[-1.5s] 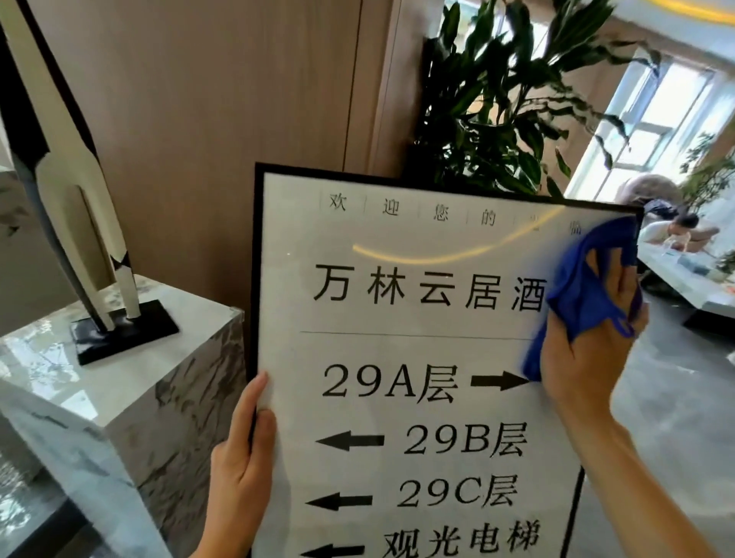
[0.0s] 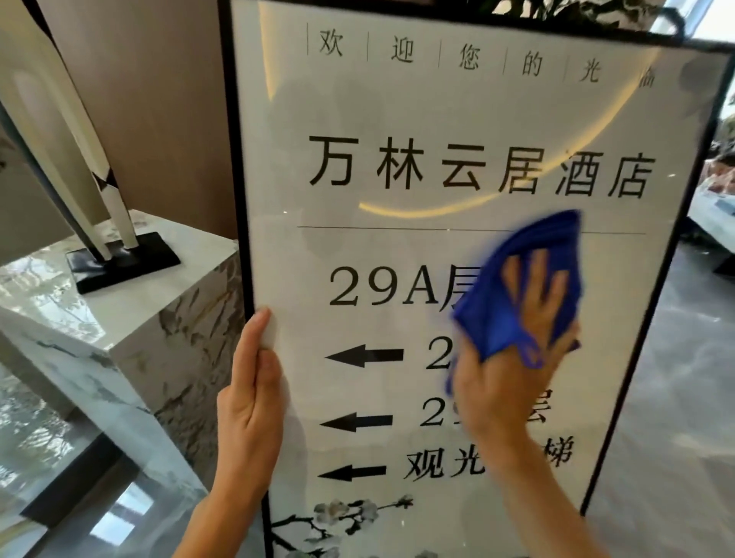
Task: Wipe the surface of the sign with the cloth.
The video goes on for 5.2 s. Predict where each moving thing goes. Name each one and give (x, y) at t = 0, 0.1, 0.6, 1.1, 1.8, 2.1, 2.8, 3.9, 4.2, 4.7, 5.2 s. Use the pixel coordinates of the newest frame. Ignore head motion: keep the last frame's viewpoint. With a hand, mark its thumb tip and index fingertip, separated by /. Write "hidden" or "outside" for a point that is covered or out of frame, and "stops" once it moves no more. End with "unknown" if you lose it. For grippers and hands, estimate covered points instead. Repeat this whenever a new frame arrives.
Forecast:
blue cloth: (519, 288) (443, 314) (519, 356) (590, 363) (399, 470) (564, 429) (310, 546) (373, 543) outside outside outside
left hand: (271, 354)/(277, 315) (272, 355)/(274, 314) (267, 359)/(266, 320) (269, 403)/(271, 369) (271, 405)/(259, 364) (277, 468)/(267, 433) (275, 468)/(267, 437) (271, 468)/(259, 436) (277, 469)/(275, 438) (283, 501)/(274, 446) outside
right hand: (458, 306)/(520, 252) (387, 341)/(436, 286) (493, 374)/(514, 323) (562, 371)/(602, 333) (390, 490)/(386, 444) (543, 428)/(559, 391) outside/(298, 508) (350, 542)/(382, 498) outside outside outside

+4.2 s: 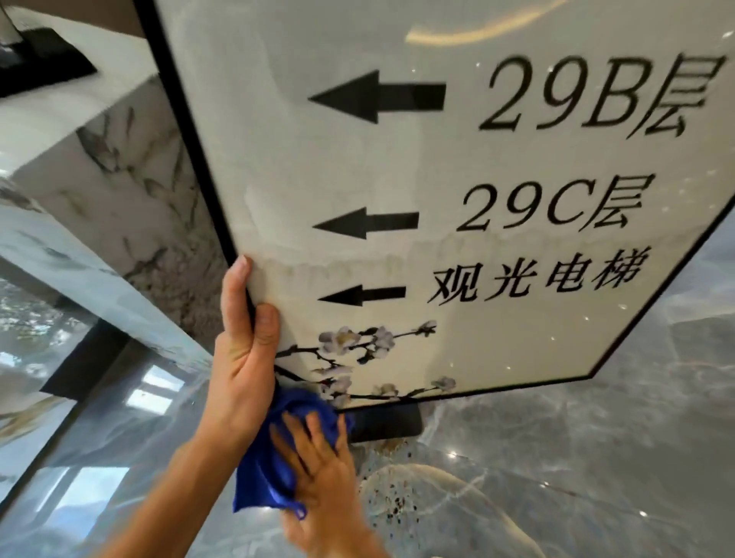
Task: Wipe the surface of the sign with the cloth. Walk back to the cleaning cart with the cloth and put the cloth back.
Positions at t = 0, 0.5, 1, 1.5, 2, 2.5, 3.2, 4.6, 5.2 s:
blue cloth: (281, 449) outside outside outside hidden hidden hidden hidden hidden
left hand: (269, 304)/(255, 255) (279, 333)/(253, 261) (308, 454)/(370, 407) unknown
right hand: (280, 465)/(282, 415) outside/(346, 554) (592, 521)/(461, 495) unknown

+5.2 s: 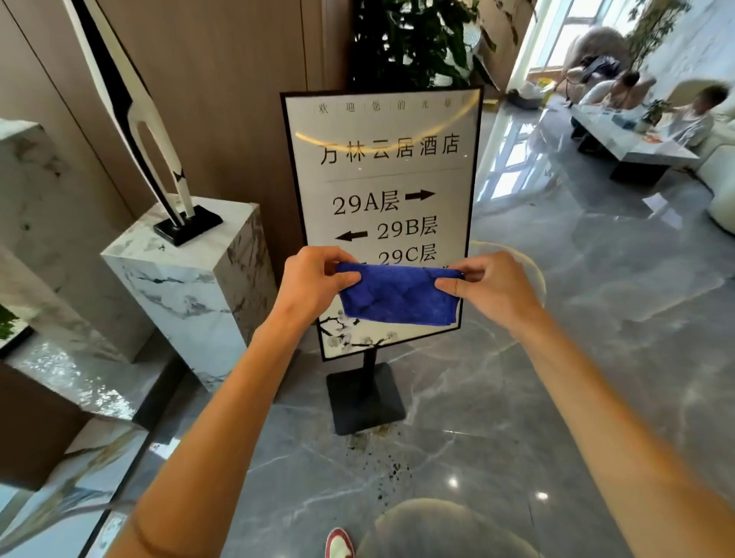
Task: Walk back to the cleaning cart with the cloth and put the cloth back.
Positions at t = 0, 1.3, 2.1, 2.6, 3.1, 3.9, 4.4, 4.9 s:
blue cloth: (399, 293) outside hidden hidden hidden hidden hidden hidden
left hand: (354, 274)/(356, 266) outside unknown
right hand: (435, 283)/(439, 278) outside unknown

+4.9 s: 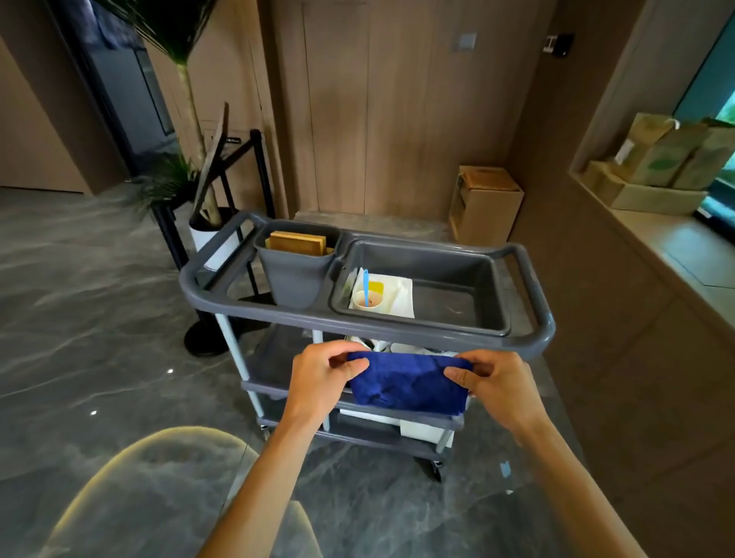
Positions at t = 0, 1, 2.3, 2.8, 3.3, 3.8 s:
blue cloth: (409, 382) (416, 267) (447, 291) (442, 301) (441, 293) (441, 293)
left hand: (359, 365)/(369, 353) (392, 265)/(399, 256) (433, 299)/(428, 286) (426, 310)/(421, 300) (433, 298)/(435, 291) (432, 301)/(427, 297)
right hand: (450, 370)/(449, 363) (444, 277)/(444, 273) (464, 304)/(463, 286) (457, 319)/(461, 295) (451, 285)/(449, 288) (444, 298)/(449, 290)

